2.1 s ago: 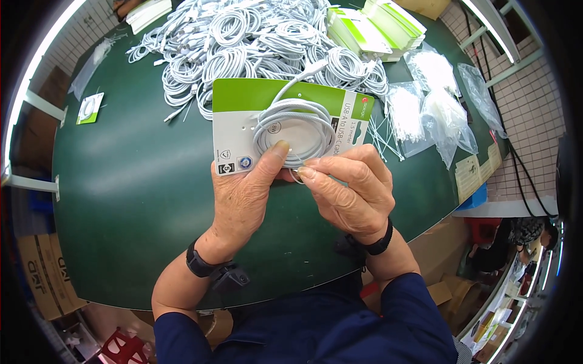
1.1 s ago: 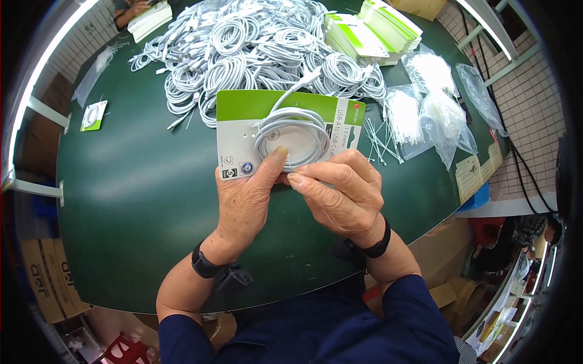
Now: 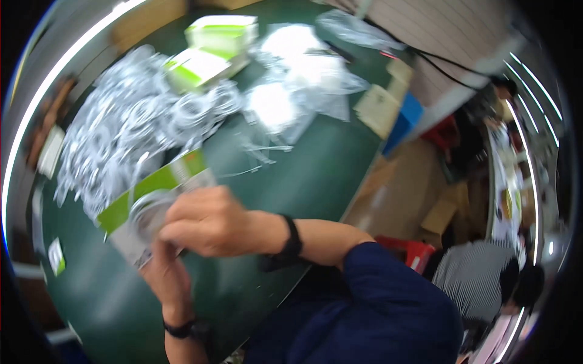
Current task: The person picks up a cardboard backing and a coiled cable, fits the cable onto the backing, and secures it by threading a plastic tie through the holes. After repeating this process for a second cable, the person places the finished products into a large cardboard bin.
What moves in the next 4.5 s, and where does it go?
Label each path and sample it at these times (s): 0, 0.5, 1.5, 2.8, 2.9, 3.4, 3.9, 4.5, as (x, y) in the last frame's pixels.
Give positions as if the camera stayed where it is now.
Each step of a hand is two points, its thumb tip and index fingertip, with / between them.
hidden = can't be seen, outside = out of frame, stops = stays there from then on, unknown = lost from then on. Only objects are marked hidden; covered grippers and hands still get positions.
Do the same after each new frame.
green and white cardboard backing: (155, 205) (148, 202) (175, 212) (191, 219) (194, 221) (200, 248) (182, 222) (171, 244)
coiled white USB cable: (153, 214) (136, 206) (170, 221) (194, 230) (196, 231) (206, 261) (182, 232) (171, 277)
white zip tie: hidden hidden (181, 247) (195, 244) (194, 243) (190, 238) hidden hidden
left hand: (158, 232)/(147, 217) (145, 222)/(149, 211) (166, 237)/(143, 214) (184, 239)/(169, 212) (185, 240)/(170, 212) (194, 242)/(185, 232) (181, 238)/(180, 230) (178, 287)/(177, 278)
right hand: (176, 238)/(172, 233) (172, 231)/(171, 226) (223, 126)/(216, 126) (193, 217)/(183, 214) (189, 217)/(188, 212) (186, 222)/(194, 224) (188, 201)/(192, 202) (179, 205)/(164, 194)

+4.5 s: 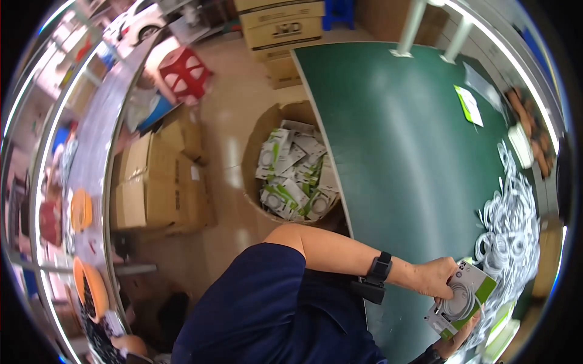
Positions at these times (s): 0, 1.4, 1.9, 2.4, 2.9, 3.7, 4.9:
green and white cardboard backing: (461, 298) (460, 272) (435, 325) (441, 317) (441, 311) (441, 312) (431, 327)
coiled white USB cable: (457, 298) (459, 266) (433, 321) (445, 312) (439, 311) (437, 314) (428, 324)
white zip tie: hidden hidden hidden hidden (448, 308) (447, 310) (440, 319)
white zip tie: (443, 343) (443, 343) (443, 343) (443, 343) (443, 343) (443, 343) (455, 329)
left hand: (449, 295)/(451, 296) (445, 270)/(449, 252) (434, 317)/(462, 304) (437, 306)/(452, 306) (434, 302)/(445, 306) (437, 299)/(444, 305) (428, 310)/(434, 316)
right hand: (468, 313)/(475, 298) (475, 282)/(482, 271) (442, 331)/(451, 321) (445, 320)/(458, 318) (437, 318)/(445, 321) (433, 321)/(443, 322) (443, 330)/(443, 332)

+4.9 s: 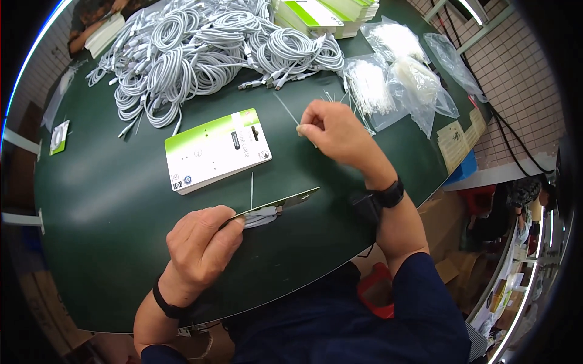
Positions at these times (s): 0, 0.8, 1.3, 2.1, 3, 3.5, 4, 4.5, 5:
green and white cardboard backing: (266, 206) (270, 212) (271, 211) (270, 205) (270, 208) (271, 211) (273, 228) (249, 228) (244, 230)
coiled white USB cable: (259, 217) (263, 221) (266, 221) (265, 215) (265, 218) (270, 221) (261, 240) (246, 226) (243, 228)
white zip tie: (293, 116) (279, 157) (270, 162) (254, 159) (252, 210) (260, 229) (249, 206) (230, 182) (231, 190)
left hand: (234, 224)/(235, 223) (241, 228)/(243, 226) (243, 227)/(246, 225) (242, 222)/(246, 215) (241, 223)/(244, 218) (246, 223)/(249, 222) (239, 228)/(240, 220) (227, 219)/(228, 207) (226, 218)/(229, 206)
right hand: (296, 137)/(301, 132) (268, 158)/(257, 152) (259, 147)/(256, 158) (251, 143)/(248, 143) (245, 195)/(242, 191) (253, 202)/(257, 206) (254, 191)/(247, 189) (258, 209)/(233, 190) (251, 211)/(228, 189)

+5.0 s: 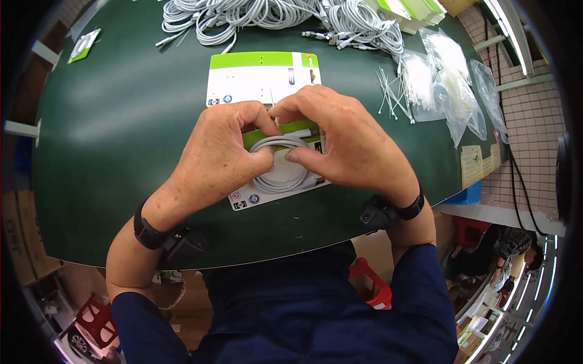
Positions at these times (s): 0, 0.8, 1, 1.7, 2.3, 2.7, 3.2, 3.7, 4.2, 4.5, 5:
green and white cardboard backing: (281, 167) (289, 177) (290, 175) (294, 178) (294, 178) (288, 174) (286, 167) (286, 161) (285, 161) (286, 161) (287, 167)
coiled white USB cable: (280, 164) (287, 170) (287, 170) (292, 175) (290, 175) (286, 174) (281, 169) (278, 166) (278, 165) (278, 165) (276, 170)
white zip tie: (277, 121) (287, 113) (287, 112) (289, 123) (285, 118) (285, 150) (295, 151) (292, 151) (291, 150) (291, 147) (287, 146)
left hand: (263, 149)/(269, 138) (269, 154)/(271, 146) (269, 154)/(272, 147) (273, 160)/(279, 153) (276, 161)/(279, 153) (274, 156)/(279, 142) (267, 154)/(281, 140) (259, 152)/(276, 136) (259, 153)/(277, 135) (259, 152)/(276, 136) (263, 156)/(278, 142)
right hand: (294, 147)/(281, 115) (287, 123)/(286, 109) (285, 121)/(288, 113) (283, 108)/(296, 106) (284, 117)/(283, 107) (294, 151)/(280, 138) (305, 165)/(292, 153) (305, 165)/(308, 162) (300, 167)/(305, 164) (300, 162)/(301, 161) (294, 163)/(286, 163)

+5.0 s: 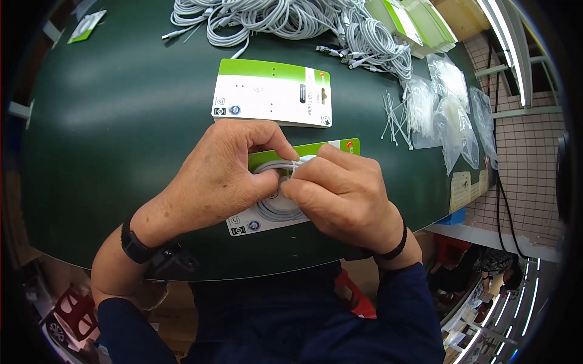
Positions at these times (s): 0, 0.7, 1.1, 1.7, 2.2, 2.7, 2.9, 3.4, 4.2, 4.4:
green and white cardboard backing: (291, 188) (291, 179) (293, 179) (293, 179) (291, 188) (312, 154) (304, 139) (289, 108) (281, 119) (279, 117)
coiled white USB cable: (281, 190) (261, 185) (266, 184) (284, 184) (282, 191) (293, 167) (286, 158) (270, 124) (275, 146) (276, 147)
white zip tie: (295, 168) hidden hidden (280, 145) (266, 159) (290, 154) (272, 138) hidden hidden hidden
left hand: (269, 175)/(285, 161) (244, 163)/(248, 147) (252, 162)/(252, 149) (254, 175)/(289, 166) (262, 191)/(274, 183) (273, 167)/(288, 139) (272, 155)/(277, 121) (254, 104)/(254, 79) (278, 126)/(304, 105) (277, 123)/(300, 109)
right hand: (299, 185)/(294, 186) (287, 173)/(273, 127) (275, 160)/(264, 137) (293, 142)/(299, 143) (284, 153)/(287, 153) (318, 145)/(314, 138) (325, 126)/(318, 118) (303, 134)/(291, 106) (288, 144)/(273, 114) (288, 144)/(275, 111)

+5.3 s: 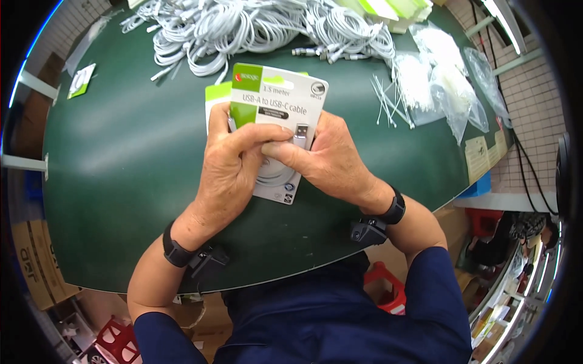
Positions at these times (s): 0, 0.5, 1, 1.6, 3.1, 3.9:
green and white cardboard backing: (275, 133) (280, 128) (290, 111) (283, 158) (202, 108) (222, 99)
coiled white USB cable: (271, 162) (268, 151) (279, 133) (282, 166) (210, 110) hidden
white zip tie: hidden hidden hidden hidden (355, 93) (386, 82)
bunch of loose white zip ties: (390, 102) (390, 102) (390, 102) hidden (367, 99) (384, 105)
left hand: (263, 140)/(281, 131) (254, 138)/(257, 117) (264, 136)/(254, 107) (258, 167)/(274, 116) (206, 125)/(198, 90) (225, 124)/(208, 104)
right hand: (267, 155)/(263, 122) (276, 148)/(274, 122) (288, 129)/(288, 101) (305, 172)/(293, 132) (368, 101)/(369, 100) (375, 55)/(381, 58)

